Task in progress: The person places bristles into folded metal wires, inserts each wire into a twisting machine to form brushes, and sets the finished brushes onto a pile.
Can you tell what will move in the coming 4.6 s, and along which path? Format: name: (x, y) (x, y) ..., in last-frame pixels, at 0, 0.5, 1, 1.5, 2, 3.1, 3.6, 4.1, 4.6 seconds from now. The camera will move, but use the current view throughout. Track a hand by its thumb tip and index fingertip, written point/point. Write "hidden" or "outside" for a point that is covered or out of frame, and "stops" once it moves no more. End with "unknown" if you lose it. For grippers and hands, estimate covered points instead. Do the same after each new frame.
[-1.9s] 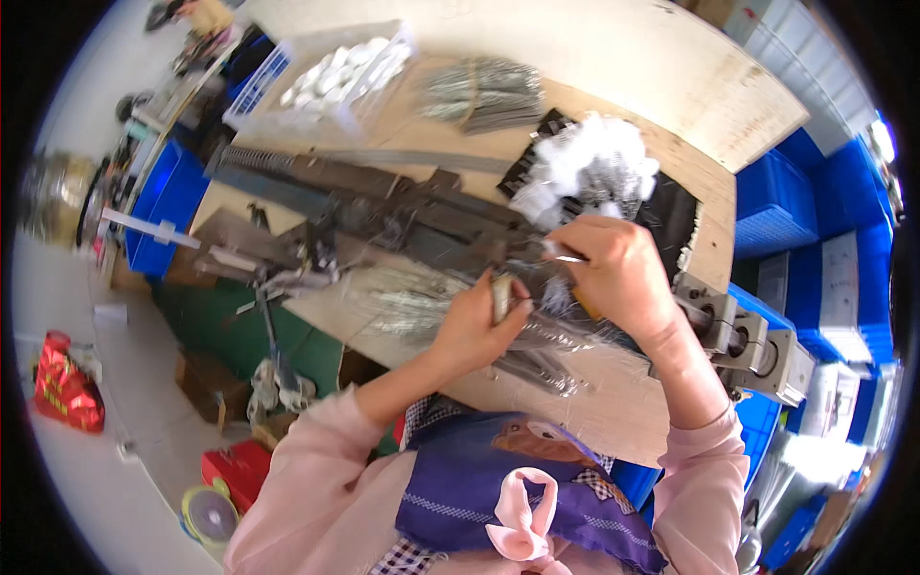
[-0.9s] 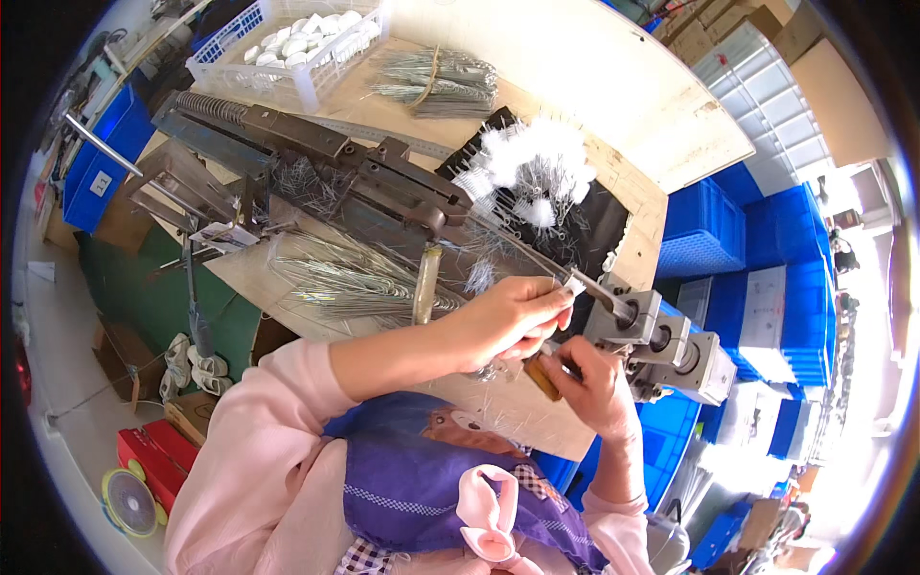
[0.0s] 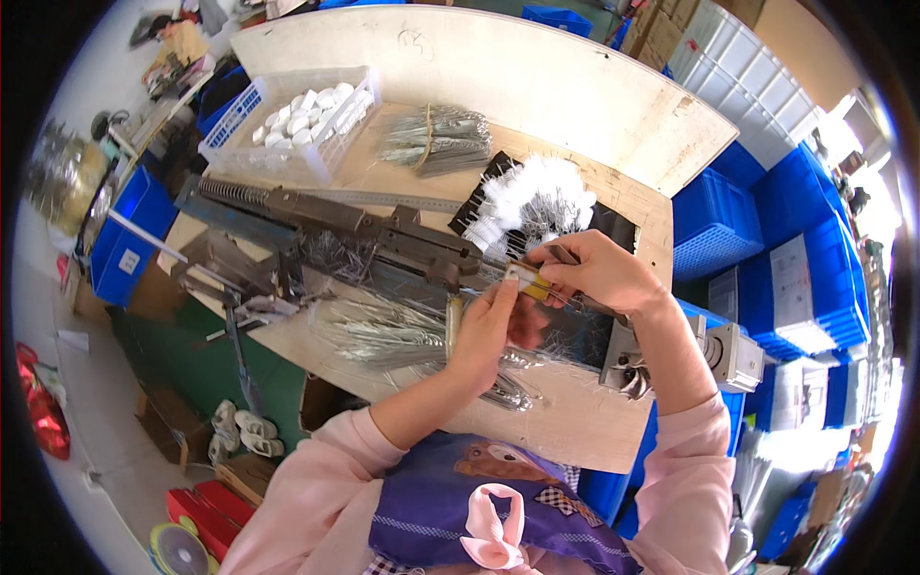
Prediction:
cream clamp lever handle: (453, 323) (453, 323) (453, 323) (453, 323) (453, 323) (453, 323) (498, 325) (456, 334) (456, 334)
yellow bristle tray: (538, 287) (512, 268) (513, 280) (504, 272) (520, 300) (545, 315) stops
small metal scraper plate: (563, 256) (544, 265) (523, 276) (523, 269) hidden (590, 390) (577, 355) (565, 324) (554, 295)
folded metal brush wire: (497, 269) (497, 269) (497, 269) (497, 269) (497, 269) (497, 269) (532, 292) (526, 250) hidden
folded metal brush wire: hidden hidden hidden hidden hidden (534, 392) (518, 335) (489, 390) (528, 279)
white bristle tuft: (517, 275) (502, 273) (507, 279) (502, 271) (523, 281) (523, 281) (525, 284) (508, 250) hidden
left hand: (508, 279)/(531, 301) (468, 261)/(540, 270) (459, 263)/(528, 272) (445, 257)/(515, 260) (499, 291)/(517, 292) (504, 416)/(497, 349) (514, 347)/(530, 376) (479, 394)/(477, 401) (508, 302)/(503, 305)
right hand: (541, 267)/(531, 271) (536, 314)/(512, 282) (549, 280)/(537, 271) (544, 287)/(540, 268) (557, 381)/(555, 354) (566, 382)/(568, 378) (569, 309)/(558, 295) (557, 262)/(554, 257) (548, 290)/(552, 285)

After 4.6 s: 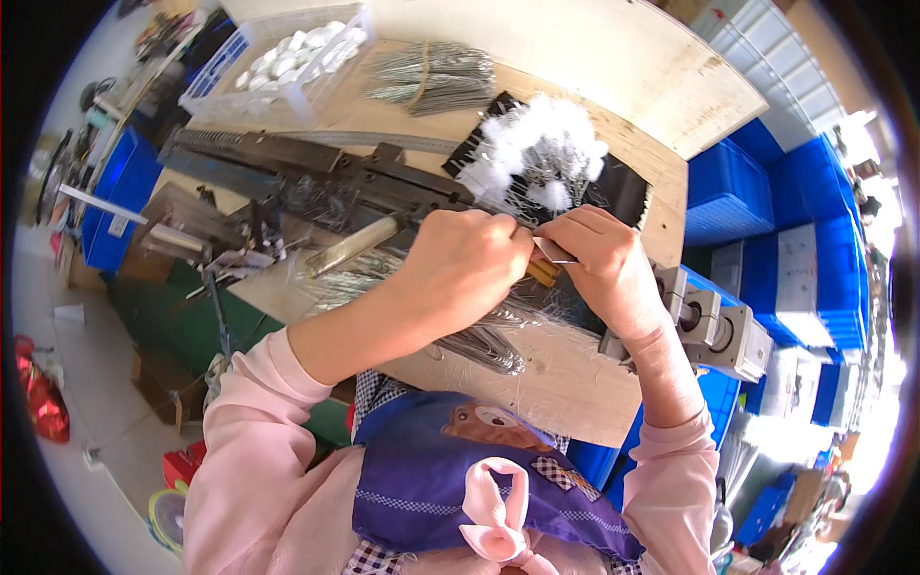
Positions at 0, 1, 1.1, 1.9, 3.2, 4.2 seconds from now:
yellow bristle tray: (542, 269) (545, 265) (549, 265) (663, 293) (504, 223) (510, 224)
small metal scraper plate: (555, 250) hidden hidden (709, 292) (529, 237) (532, 203)
white bristle tuft: hidden (284, 255) (288, 249) (537, 228) (502, 230) (511, 226)
left hand: (503, 255)/(497, 258) (286, 258)/(309, 265) (286, 250)/(309, 257) (535, 234)/(542, 264) (446, 207)/(533, 217) (431, 211)/(518, 215)
right hand: (549, 244)/(553, 238) (547, 275)/(552, 255) (552, 262)/(561, 248) (673, 279)/(677, 272) (563, 267)/(539, 225) (553, 213)/(544, 195)

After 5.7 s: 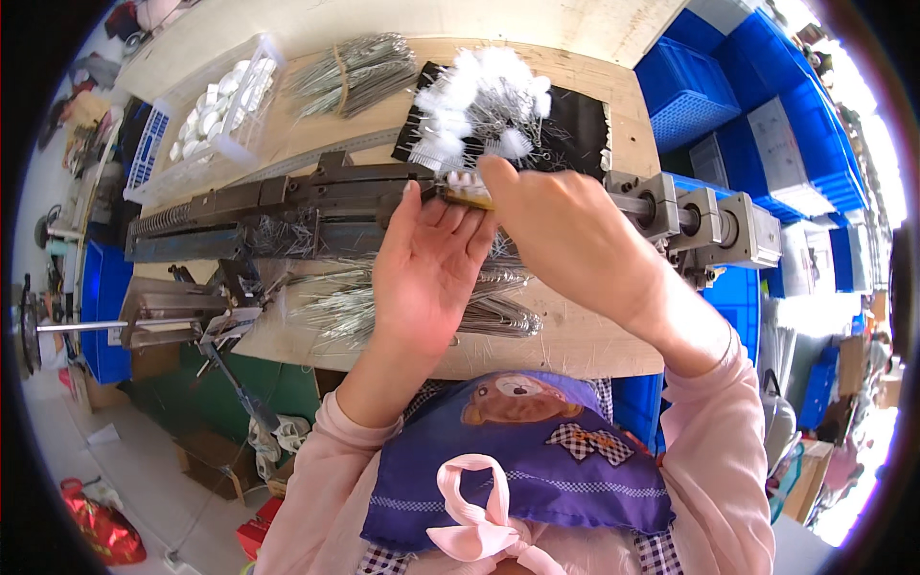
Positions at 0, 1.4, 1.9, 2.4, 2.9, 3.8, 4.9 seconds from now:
cream clamp lever handle: (424, 270) (424, 270) (434, 239) (432, 273) stops
yellow bristle tray: (469, 197) (530, 234) (530, 234) (530, 234) (530, 234) (520, 236) (656, 250)
small metal scraper plate: hidden (707, 319) (536, 216) (529, 204) (521, 190) hidden (697, 242)
folded metal brush wire: (506, 193) (506, 193) (494, 195) (459, 158) hidden hidden hidden
folded metal brush wire: hidden (598, 330) (405, 231) (554, 245) (450, 188) (488, 194) (488, 194)
white bristle tuft: (466, 183) (493, 200) (485, 191) (437, 157) hidden hidden hidden
left hand: (407, 194)/(458, 190) (583, 386)/(585, 289) (468, 275)/(486, 304) (546, 268)/(541, 280) (424, 233)/(424, 212) (220, 400)/(199, 399) (519, 198)/(531, 227)
right hand: (528, 216)/(513, 184) (618, 301)/(624, 280) (541, 214)/(530, 190) (510, 156)/(509, 139) (492, 194)/(483, 182) (538, 253)/(523, 229) (658, 214)/(659, 223)

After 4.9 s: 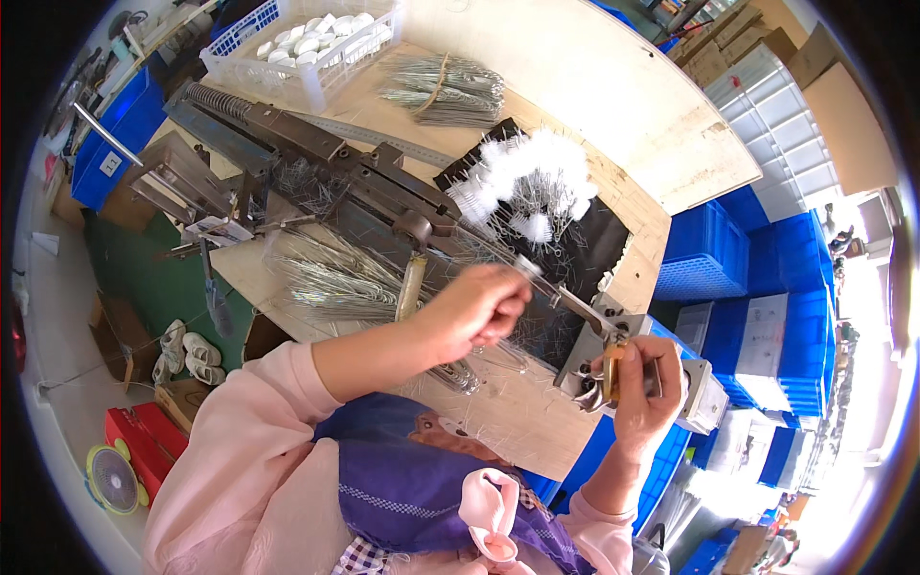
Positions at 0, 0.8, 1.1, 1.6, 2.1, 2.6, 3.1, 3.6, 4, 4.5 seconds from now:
yellow bristle tray: (612, 371) (511, 255) (494, 249) (493, 248) (492, 237) (483, 239) (506, 291) (538, 303) stops
small metal scraper plate: (651, 378) (547, 230) (528, 231) (493, 232) hidden hidden hidden (542, 410) (661, 432) hidden
blue-handled bristle dispenser lever: (217, 308) (217, 308) (217, 308) (217, 308) (217, 308) (217, 308) (217, 308) (190, 299) (194, 305) (201, 315)
folded metal brush wire: (503, 256) (503, 256) (503, 256) (503, 256) (503, 256) (503, 256) (503, 256) (503, 256) (503, 256) (519, 268)
folded metal brush wire: hidden hidden hidden hidden hidden hidden (508, 365) (517, 375) (568, 417) (560, 371)
white bristle tuft: (526, 267) (496, 248) (491, 252) (484, 242) (486, 238) (482, 235) (500, 251) stops
left hand: (523, 272)/(520, 300) (490, 236)/(535, 262) (447, 215)/(524, 248) (437, 216)/(507, 235) (426, 210)/(504, 238) (423, 209)/(485, 239) (484, 284)/(497, 287) (197, 293)/(157, 257) (254, 299)/(215, 260) (425, 333)/(433, 344)
right hand: (630, 341)/(627, 349) (518, 240)/(508, 236) (570, 257)/(561, 219) (518, 249)/(514, 232) (506, 274)/(488, 256) (512, 284)/(516, 235) (509, 393)/(518, 381) (524, 410)/(537, 398) (645, 405)/(640, 403) (565, 292)/(570, 269)

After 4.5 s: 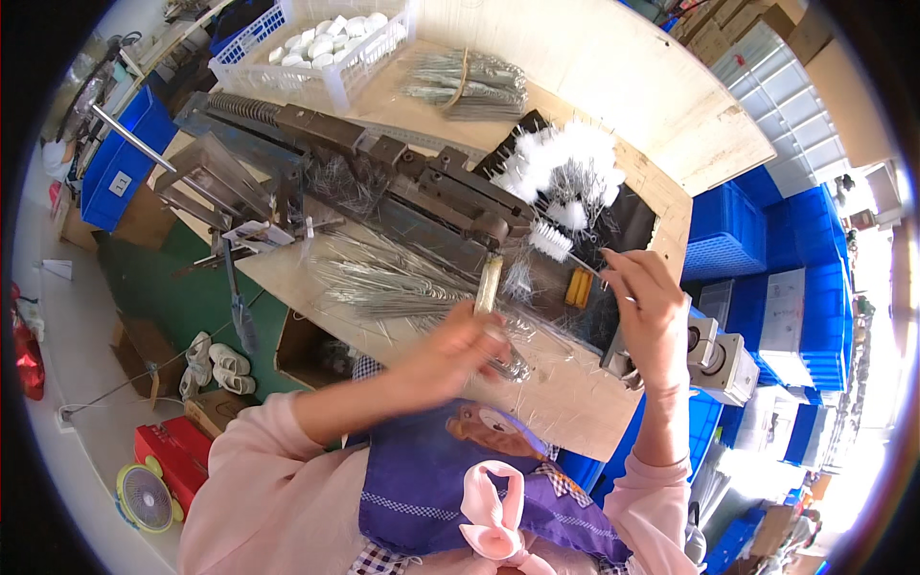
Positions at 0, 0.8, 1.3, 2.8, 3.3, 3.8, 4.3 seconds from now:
yellow bristle tray: (579, 287) (579, 287) hidden hidden (534, 238) (550, 242) (540, 232)
folded metal brush wire: (612, 351) (588, 270) (523, 217) (575, 254) stops
white bristle tuft: hidden hidden hidden (585, 268) (548, 240) (549, 249) (540, 239)
left hand: (488, 322)/(492, 333) (580, 288)/(574, 290) (496, 280)/(497, 270) (582, 262)/(579, 291) (544, 245)/(551, 270) (520, 212)/(579, 240) (487, 208)/(555, 225)
right hand: (613, 276)/(616, 254) (603, 269)/(609, 252) (541, 232)/(541, 224) (549, 326)/(564, 322) (568, 244)/(559, 229) (584, 235)/(577, 212) (578, 237)/(573, 223)

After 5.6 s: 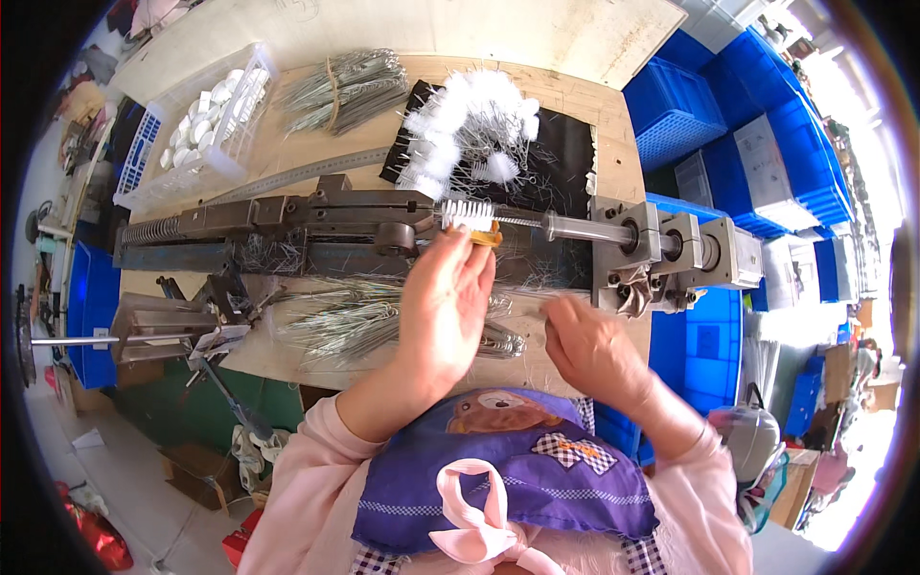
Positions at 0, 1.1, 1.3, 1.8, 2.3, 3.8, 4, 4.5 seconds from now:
cream clamp lever handle: (408, 308) (408, 308) (408, 308) (367, 271) (401, 305) stops
yellow bristle tray: (484, 234) (520, 247) (520, 247) (520, 247) hidden (531, 241) (545, 315) (599, 218)
small metal scraper plate: hidden (678, 361) (657, 365) hidden hidden hidden hidden (639, 203)
folded metal brush wire: (529, 295) (576, 379) (543, 347) (288, 266) (524, 229) (491, 214) stops
white bristle tuft: hidden hidden hidden hidden hidden (265, 298) (283, 312) (459, 208)
left hand: (447, 231)/(472, 229) (510, 408)/(479, 331) (519, 400)/(523, 354) (324, 302)/(354, 302) (535, 250)/(527, 260) (264, 301)/(285, 301) (286, 321)/(311, 321) (467, 214)/(488, 238)
right hand: (554, 322)/(548, 305) (618, 350)/(634, 342) (578, 335)/(585, 314) (528, 241)/(515, 216) (524, 206)/(521, 182) (527, 229)/(547, 218) (545, 298)/(561, 293) (614, 200)/(606, 190)

